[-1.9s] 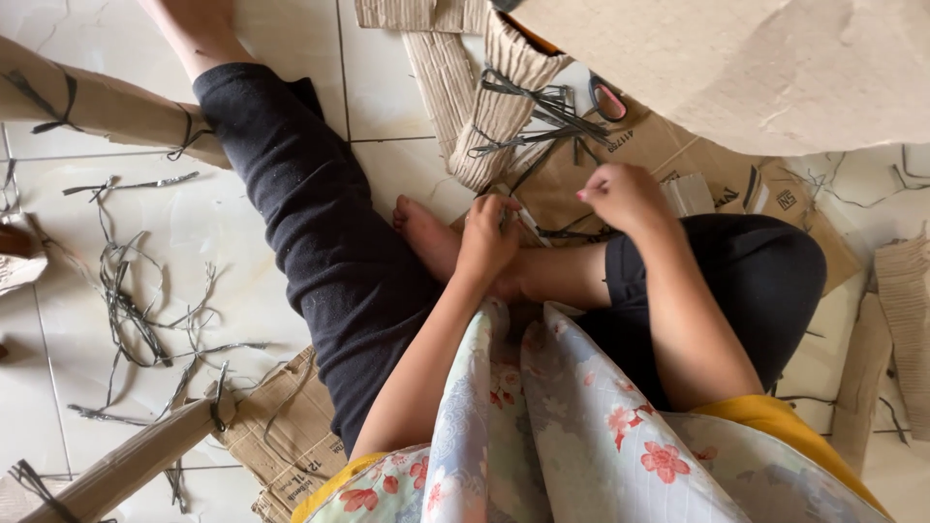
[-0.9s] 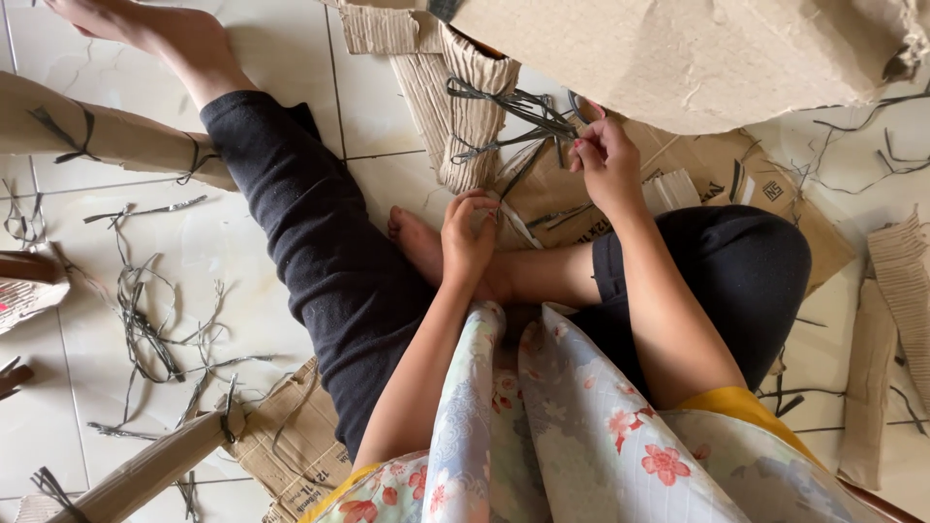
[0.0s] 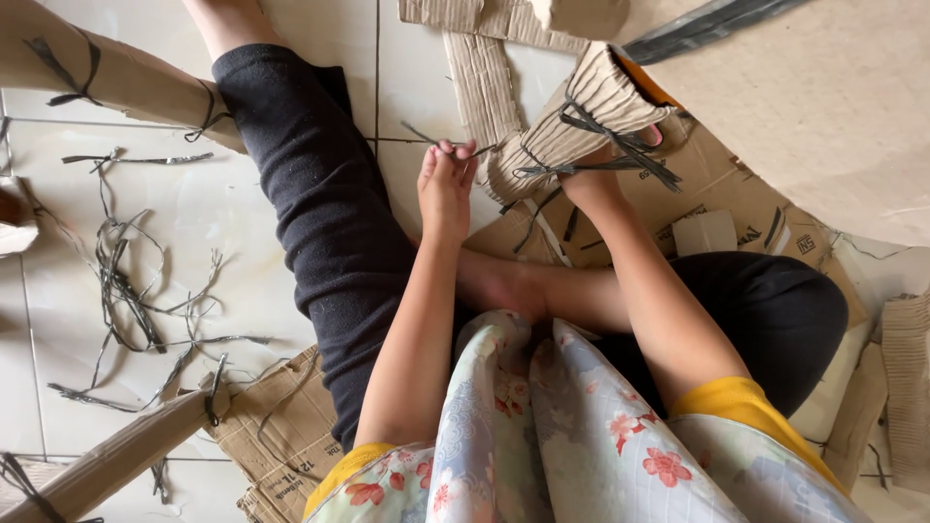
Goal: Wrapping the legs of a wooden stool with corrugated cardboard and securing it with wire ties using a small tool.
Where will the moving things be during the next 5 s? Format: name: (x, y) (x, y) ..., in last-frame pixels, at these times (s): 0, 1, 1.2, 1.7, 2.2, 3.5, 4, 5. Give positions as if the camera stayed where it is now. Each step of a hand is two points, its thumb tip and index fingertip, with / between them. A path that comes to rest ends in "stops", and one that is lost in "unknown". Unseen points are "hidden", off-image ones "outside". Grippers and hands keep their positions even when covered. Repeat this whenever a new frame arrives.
black tie string: (472, 151) (524, 165) (525, 170) (520, 200) (534, 228) (519, 206) (515, 205) (517, 213)
left hand: (435, 147)/(448, 149) (488, 178)/(514, 178) (483, 166)/(478, 188) (507, 224)/(512, 231) (532, 240)/(531, 236) (521, 212)/(520, 217) (517, 214)/(517, 222) (511, 227)/(511, 217)
right hand: (555, 149)/(558, 151) (558, 167)/(556, 164) (546, 159)/(548, 156) (544, 195)/(547, 189) (554, 218)/(547, 214) (520, 213)/(518, 202) (520, 207)/(527, 193) (518, 216)/(519, 205)

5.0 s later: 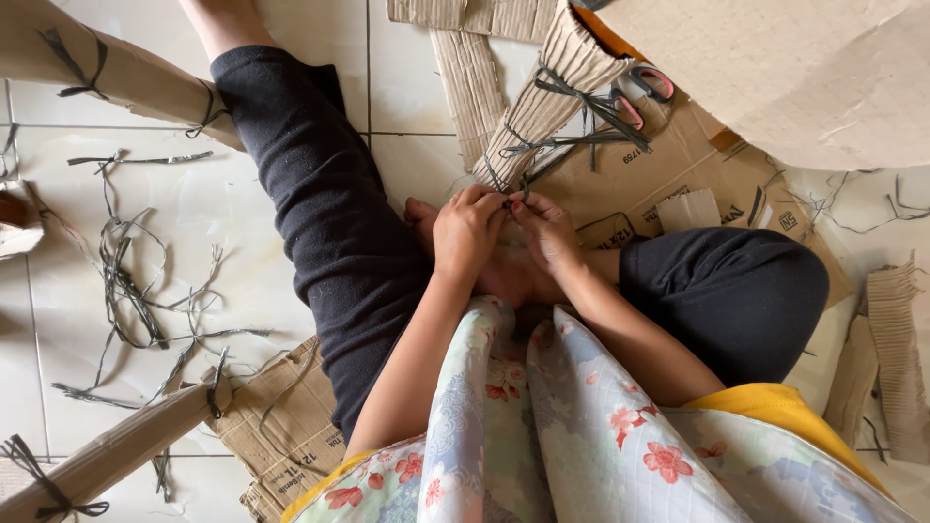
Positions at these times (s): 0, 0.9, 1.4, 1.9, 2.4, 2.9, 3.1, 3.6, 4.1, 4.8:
black tie string: (510, 199) (507, 203) (503, 190) (508, 182) (507, 182) (515, 180) (515, 179) (513, 178) (510, 188) (508, 187)
left hand: (504, 211)/(503, 202) (495, 221)/(497, 225) (463, 189)/(466, 203) (456, 182)/(457, 191) (475, 182)/(478, 193) (504, 183)/(499, 180) (505, 184)/(503, 181) (503, 176)/(505, 175) (508, 180)/(508, 177) (508, 180)/(507, 184)
right hand: (511, 203)/(512, 193) (511, 213)/(511, 204) (527, 213)/(520, 206) (532, 181)/(546, 199) (530, 169)/(547, 185) (540, 179)/(561, 193) (543, 179)/(559, 189) (527, 177)/(528, 172) (510, 188)/(512, 189) (505, 195)/(516, 185)

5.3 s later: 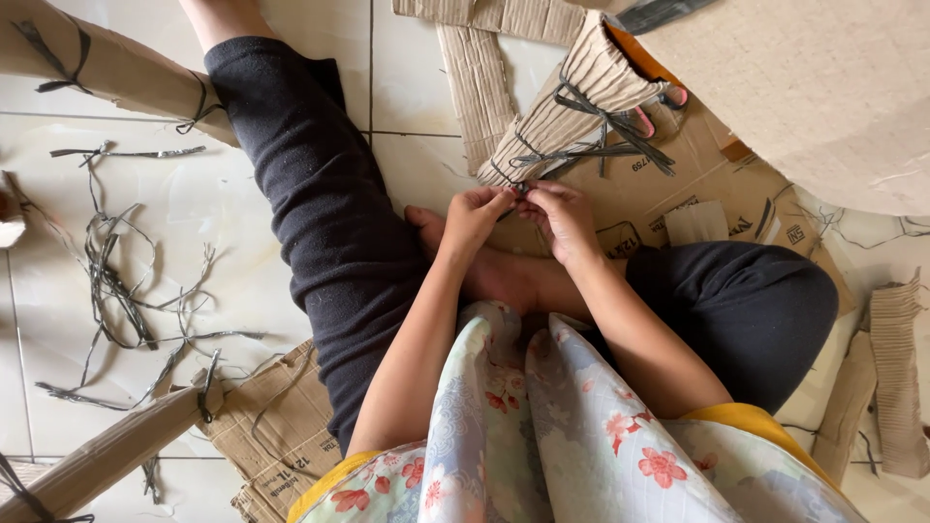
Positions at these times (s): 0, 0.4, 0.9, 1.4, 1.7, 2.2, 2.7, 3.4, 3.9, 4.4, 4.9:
black tie string: hidden hidden hidden hidden hidden hidden hidden (603, 184) (606, 175) (604, 170) (553, 277)
left hand: (516, 192)/(518, 195) (514, 199)/(514, 197) (515, 207)/(522, 190) (511, 199)/(511, 196) (501, 188)/(499, 188) (493, 180)/(491, 185) (510, 213)/(506, 189) (521, 236)/(495, 194) (567, 265)/(576, 233) (565, 263)/(579, 221) (558, 270)/(567, 258)
right hand: (525, 194)/(523, 185) (525, 186)/(534, 176) (522, 190)/(525, 181) (522, 193)/(526, 188) (531, 193)/(534, 193) (545, 172)/(540, 176) (591, 257)/(588, 241) (585, 224)/(593, 226) (603, 184)/(609, 199) (591, 185)/(612, 187) (569, 278)/(589, 283)

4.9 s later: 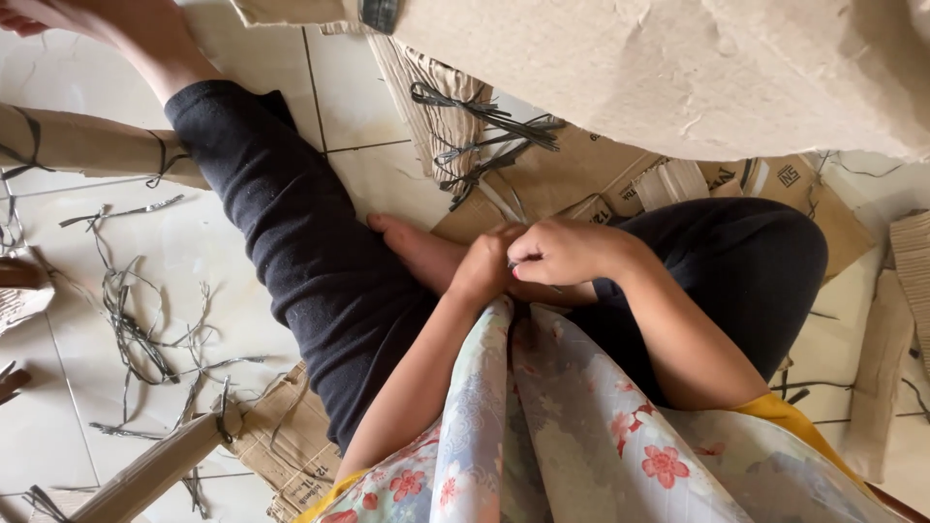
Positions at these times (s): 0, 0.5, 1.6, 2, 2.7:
cardboard-wrapped wooden stool: (589, 61) (589, 61) (589, 61) (589, 61) outside
black tie string: (513, 264) (511, 306) hidden hidden hidden
left hand: (527, 255)/(533, 242) (572, 267)/(584, 255) (485, 245)/(493, 212) (432, 225)/(434, 198) (451, 156)/(416, 145)
right hand: (516, 265)/(538, 267) (564, 296)/(529, 248) (527, 191)/(538, 186) (439, 203)/(486, 166) (446, 168)/(483, 134)

